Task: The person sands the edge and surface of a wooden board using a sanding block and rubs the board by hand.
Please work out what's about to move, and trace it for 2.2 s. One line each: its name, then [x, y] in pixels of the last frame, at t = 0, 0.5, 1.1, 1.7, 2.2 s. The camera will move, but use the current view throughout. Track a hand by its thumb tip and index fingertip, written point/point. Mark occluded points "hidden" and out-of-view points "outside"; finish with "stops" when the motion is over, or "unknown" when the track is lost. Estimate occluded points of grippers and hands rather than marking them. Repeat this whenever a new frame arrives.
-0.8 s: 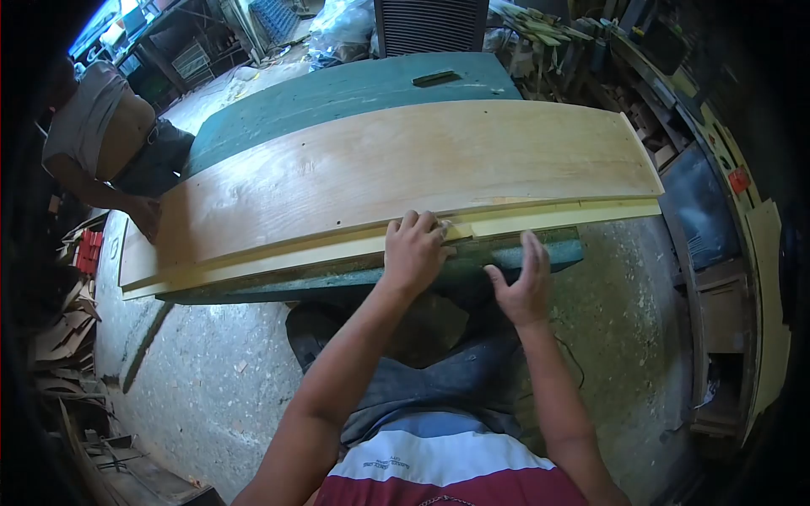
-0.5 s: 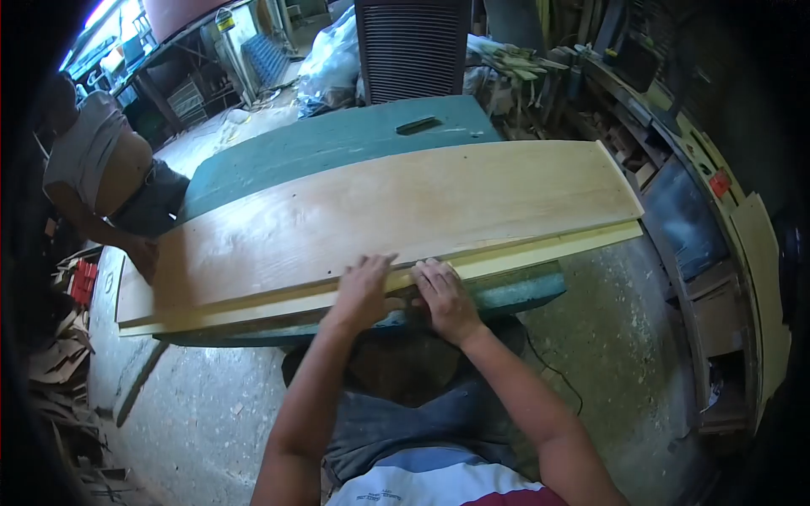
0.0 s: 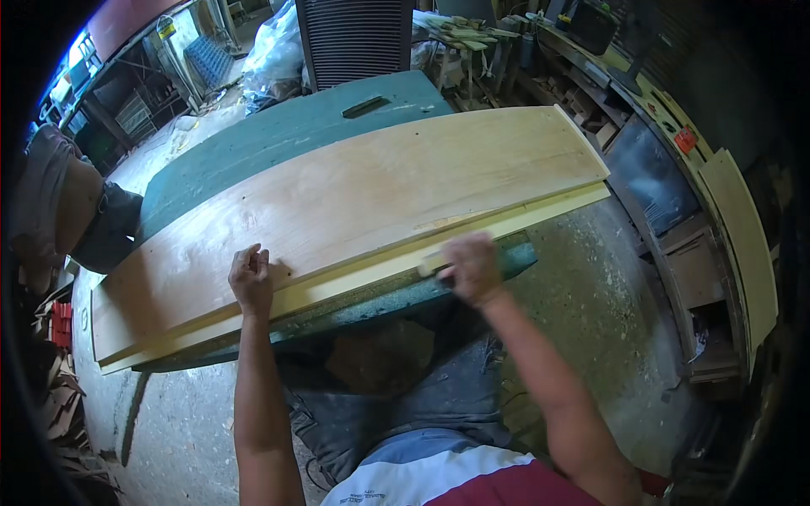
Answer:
small yellowish sanding block: [440, 262] [482, 248] [435, 242] [394, 258] [394, 256]
left hand: [265, 250]/[258, 244] [271, 252]/[268, 247] stops
right hand: [436, 270]/[448, 249] [481, 254]/[486, 237] [442, 254]/[439, 233] [395, 262]/[398, 247] [391, 260]/[397, 244]

